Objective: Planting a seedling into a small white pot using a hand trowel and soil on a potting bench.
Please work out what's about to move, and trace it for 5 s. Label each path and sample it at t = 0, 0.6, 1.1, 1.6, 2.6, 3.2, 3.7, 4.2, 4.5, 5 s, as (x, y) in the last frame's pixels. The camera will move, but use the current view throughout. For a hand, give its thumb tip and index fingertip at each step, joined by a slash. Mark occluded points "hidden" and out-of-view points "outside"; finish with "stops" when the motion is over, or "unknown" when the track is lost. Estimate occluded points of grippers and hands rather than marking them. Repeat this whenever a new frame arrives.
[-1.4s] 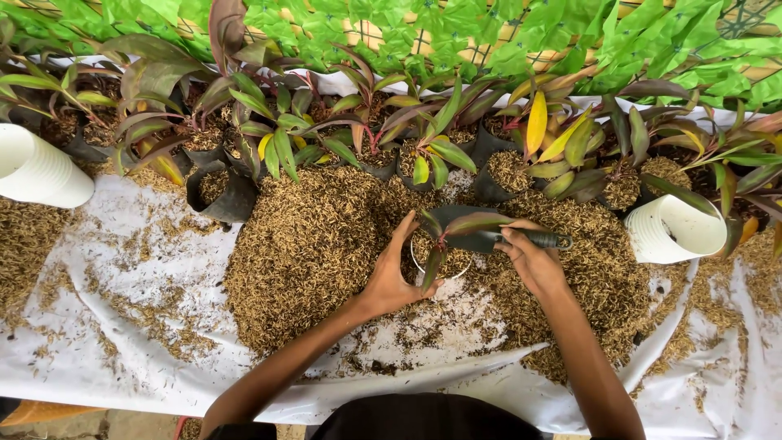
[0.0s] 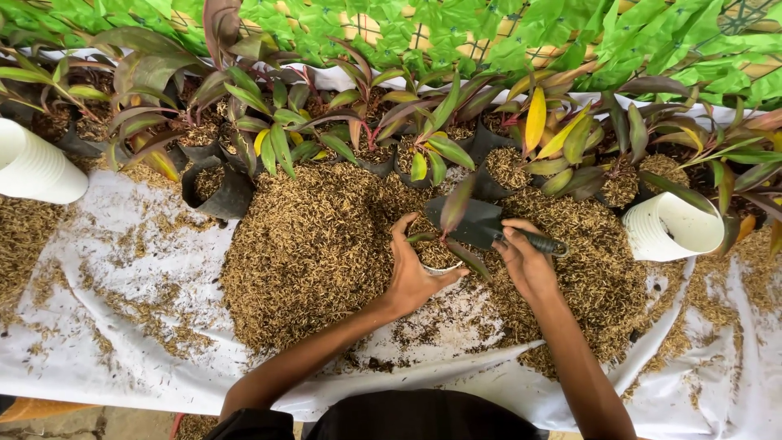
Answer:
dark hand trowel: (494, 229) (492, 224) (489, 225) (494, 225) (496, 226) (494, 228) (496, 229) (527, 230) (515, 237) (468, 224)
left hand: (465, 274)/(415, 212) (439, 277)/(410, 213) (446, 276)/(415, 217) (456, 261)/(414, 213) (450, 271)/(424, 207) (449, 268)/(414, 218) (459, 266)/(417, 223) (446, 273)/(411, 213) (443, 277)/(416, 218) (445, 285)/(406, 229)
right hand: (505, 229)/(503, 224) (503, 228)/(502, 223) (501, 229)/(502, 226) (503, 228)/(502, 225) (508, 232)/(508, 228) (503, 233)/(502, 229) (507, 234)/(508, 229) (532, 233)/(527, 226) (515, 241)/(510, 234) (477, 248)/(458, 226)

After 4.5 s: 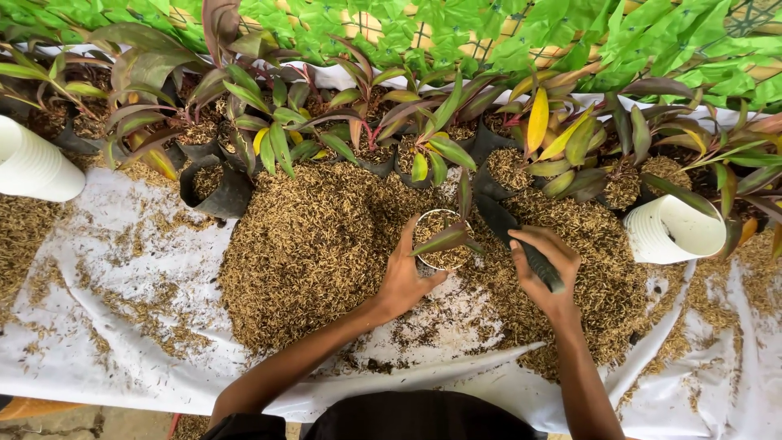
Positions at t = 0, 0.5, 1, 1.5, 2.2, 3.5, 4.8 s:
small white pot with seedling: (442, 242) (431, 252) (388, 254) (394, 245) (446, 213) (457, 194) (463, 181)
dark hand trowel: (516, 240) (469, 226) (470, 228) (457, 248) (456, 284) (453, 272) (453, 272)
left hand: (444, 280)/(417, 219) (445, 288)/(407, 231) (397, 294)/(359, 239) (406, 282)/(369, 225) (456, 242)/(419, 193) (416, 191)/(400, 133) (428, 197)/(403, 166)
right hand: (517, 243)/(511, 237) (478, 250)/(459, 228) (480, 248)/(463, 241) (484, 270)/(457, 268) (483, 309)/(451, 302) (446, 224)/(473, 220) (448, 204)/(469, 207)

